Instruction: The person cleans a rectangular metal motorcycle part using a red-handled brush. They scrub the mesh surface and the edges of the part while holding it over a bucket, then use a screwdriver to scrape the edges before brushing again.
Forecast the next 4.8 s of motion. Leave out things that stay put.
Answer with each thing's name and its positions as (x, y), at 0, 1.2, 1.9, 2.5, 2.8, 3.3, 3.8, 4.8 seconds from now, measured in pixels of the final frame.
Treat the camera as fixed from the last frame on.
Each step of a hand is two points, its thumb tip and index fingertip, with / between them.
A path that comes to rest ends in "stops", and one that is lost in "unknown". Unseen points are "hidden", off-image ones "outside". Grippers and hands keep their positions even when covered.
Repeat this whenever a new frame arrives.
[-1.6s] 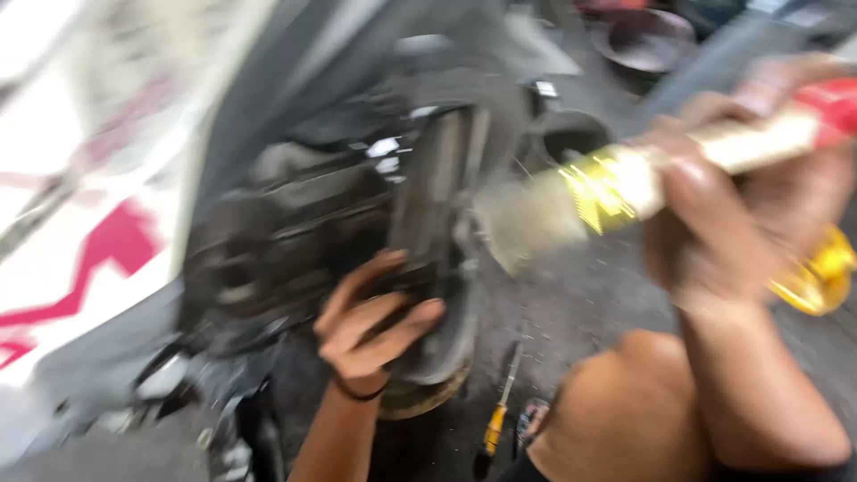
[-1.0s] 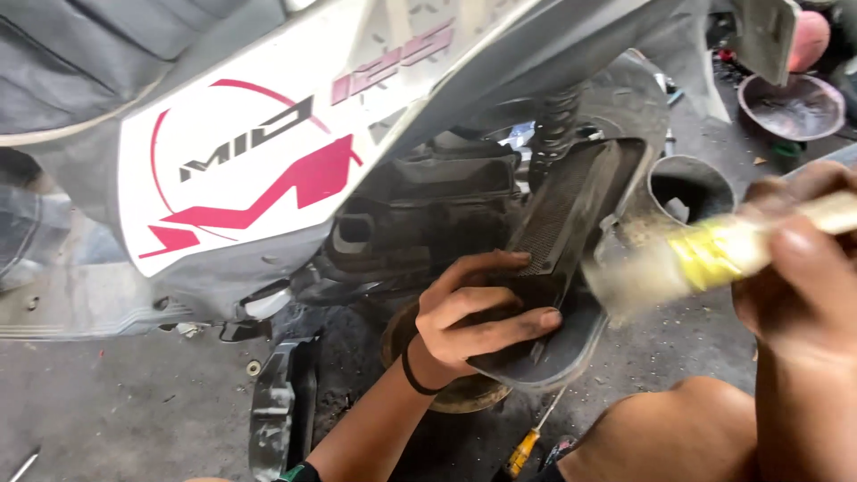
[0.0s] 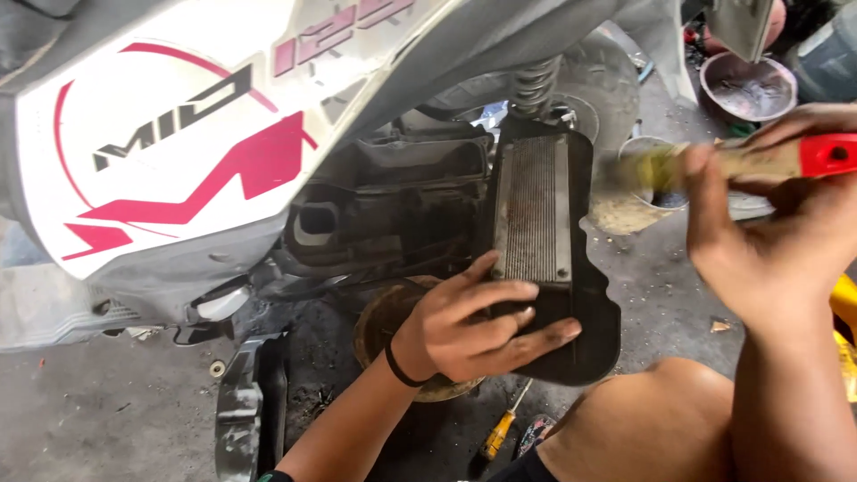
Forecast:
black air filter with metal mesh: (546, 244) (632, 300) (654, 287) (635, 273) (625, 273) (605, 267) (594, 245) (567, 228)
red-handled paintbrush: (737, 165) (794, 200) (781, 238) (770, 249) (755, 241) outside (795, 237) (647, 293)
left hand: (555, 318)/(570, 329) (627, 405)/(637, 406) (621, 405)/(625, 409) (547, 294)/(552, 275) (599, 306)/(596, 263) (570, 276)/(569, 241) (527, 248)/(542, 214) (517, 250)/(522, 204)
right hand: (697, 149)/(747, 154) (750, 203)/(778, 201) (696, 230)/(700, 201) (675, 244)/(706, 235) (675, 226)/(738, 241) outside outside (653, 321)/(632, 310)

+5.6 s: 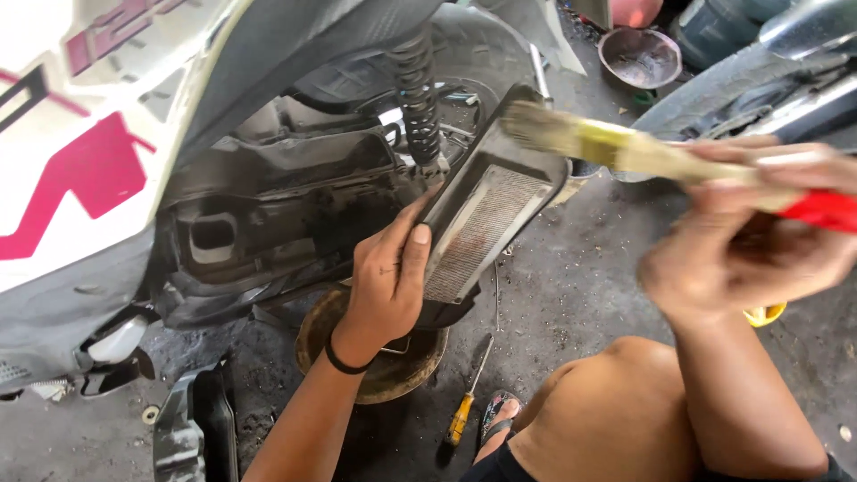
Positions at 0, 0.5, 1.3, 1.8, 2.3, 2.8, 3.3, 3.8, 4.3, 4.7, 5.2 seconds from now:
black air filter with metal mesh: (479, 214) (468, 218) (464, 228) (489, 249) (479, 238) (468, 235) (471, 233) (455, 227) (451, 226) (458, 216) (463, 223)
red-handled paintbrush: (683, 165) (666, 214) (642, 194) (712, 173) (674, 191) (659, 214) (651, 231) (620, 234) (692, 229) (720, 227) (729, 223)
left hand: (424, 235)/(438, 191) (414, 231)/(427, 201) (410, 229)/(428, 201) (443, 246)/(461, 227) (427, 238)/(441, 216) (413, 238)/(429, 219) (413, 238)/(429, 210) (397, 232)/(412, 217) (395, 233)/(412, 209) (394, 231)/(410, 201) (400, 231)/(413, 200)
right hand: (739, 166)/(756, 185) (648, 207)/(665, 202) (628, 188)/(665, 176) (708, 165)/(772, 151) (660, 186)/(681, 189) (652, 212)/(686, 201) (644, 230)/(673, 214) (613, 232)/(652, 201) (677, 230)/(689, 220) (694, 219)/(726, 215) (729, 211)/(764, 214)

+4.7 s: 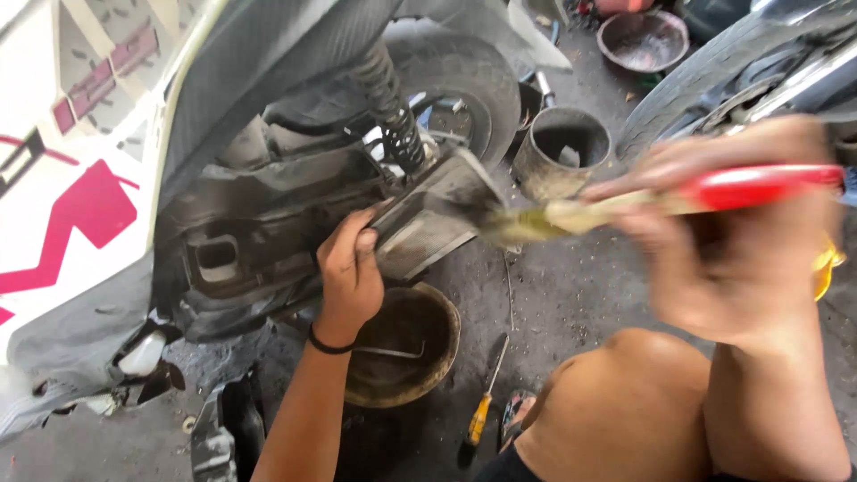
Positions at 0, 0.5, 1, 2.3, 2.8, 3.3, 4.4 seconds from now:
black air filter with metal mesh: (431, 217) (437, 223) (435, 219) (403, 197) (451, 229) (450, 239) (444, 262)
red-handled paintbrush: (649, 204) (643, 198) (587, 194) (622, 171) (605, 179) (638, 192) (640, 185)
left hand: (369, 236)/(388, 207) (375, 235)/(391, 206) (368, 237)/(389, 206) (341, 216)/(360, 209) (386, 228)/(404, 219) (384, 231)/(403, 225) (390, 239)/(405, 245)
right hand: (624, 199)/(654, 191) (642, 188)/(674, 187) (583, 189)/(626, 179) (598, 161)/(617, 153) (508, 202)/(519, 154) (528, 209)/(537, 215) (516, 227)/(540, 241)

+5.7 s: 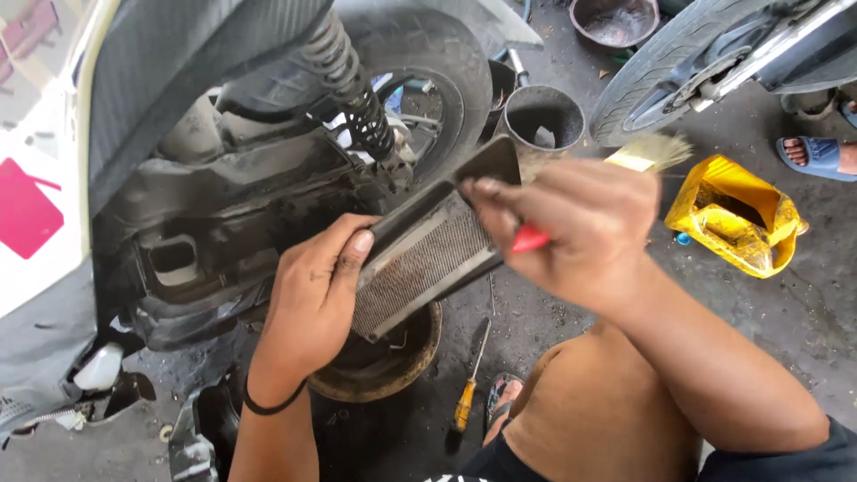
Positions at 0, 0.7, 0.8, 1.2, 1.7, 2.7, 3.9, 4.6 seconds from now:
black air filter with metal mesh: (428, 248) (426, 251) (426, 246) (431, 246) (426, 238) (427, 230) (420, 219) (421, 221)
red-handled paintbrush: (600, 191) (599, 187) (598, 188) (626, 164) (601, 176) (582, 185) (731, 124) (640, 137)
left hand: (364, 236)/(383, 228) (362, 235)/(383, 231) (363, 237)/(384, 231) (361, 237)/(380, 228) (362, 230)/(382, 225) (362, 228)/(381, 221) (348, 216)/(367, 207) (345, 219)/(365, 218)
right hand: (497, 171)/(529, 222) (463, 179)/(476, 181) (474, 176)/(490, 190) (502, 150)/(529, 186) (486, 146)/(499, 165) (500, 157)/(506, 195) (792, 152)/(741, 111) (602, 138)/(649, 110)

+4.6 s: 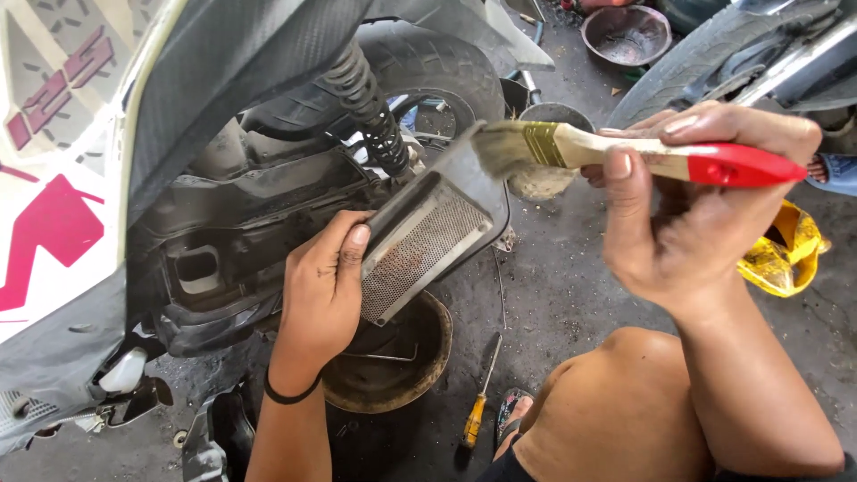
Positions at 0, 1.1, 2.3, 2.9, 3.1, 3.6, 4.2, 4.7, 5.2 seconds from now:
black air filter with metal mesh: (431, 234) (427, 230) (403, 212) (448, 237) (439, 235) (445, 234) (478, 250) (436, 225) (448, 228)
red-handled paintbrush: (640, 157) (598, 176) (597, 182) (645, 161) (621, 172) (567, 156) (571, 168) (552, 181) (608, 185)
left hand: (359, 231)/(378, 230) (361, 231)/(378, 232) (335, 246)/(356, 248) (367, 246)/(393, 249) (367, 243)/(388, 250) (381, 241)/(395, 248) (405, 248)/(416, 259) (376, 239)/(390, 243) (383, 240)/(399, 242)
right hand: (604, 157)/(649, 131) (573, 179)/(582, 182) (582, 173)/(603, 171) (613, 162)/(664, 168) (583, 172)/(622, 160) (557, 174)/(584, 151) (550, 177)/(563, 172) (551, 186)/(568, 170) (584, 184)/(641, 154)

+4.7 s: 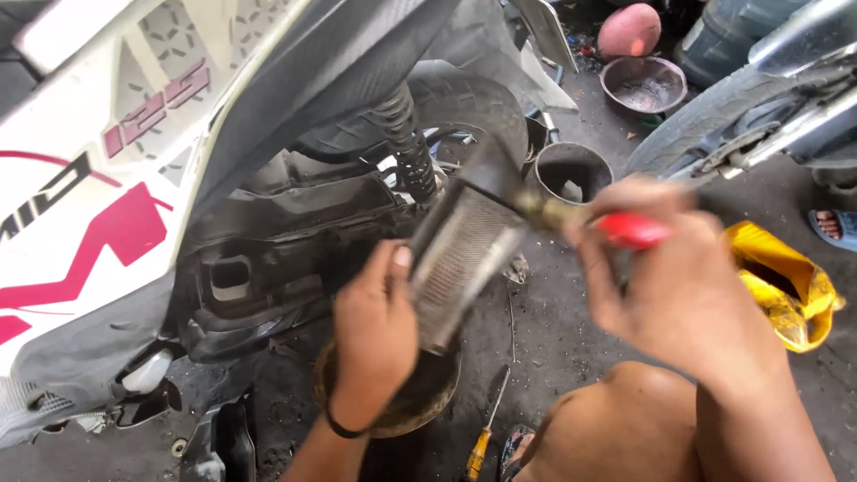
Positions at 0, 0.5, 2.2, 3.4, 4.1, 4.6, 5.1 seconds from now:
black air filter with metal mesh: (466, 252) (478, 256) (494, 237) (474, 227) (467, 218) (463, 202) (495, 217)
red-handled paintbrush: (587, 218) (643, 227) (611, 270) (531, 284) (570, 252) (651, 194) (597, 228)
left hand: (408, 261)/(419, 265) (416, 263)/(429, 266) (486, 307)/(460, 246) (460, 292)/(439, 239) (440, 286)/(425, 236) (431, 268)/(414, 214) (444, 283)/(446, 234)
right hand: (586, 223)/(603, 209) (619, 223)/(677, 201) (581, 260)/(633, 256) (533, 275)/(539, 285) (565, 255)/(583, 247) (614, 185)/(613, 185) (540, 198)/(544, 209)

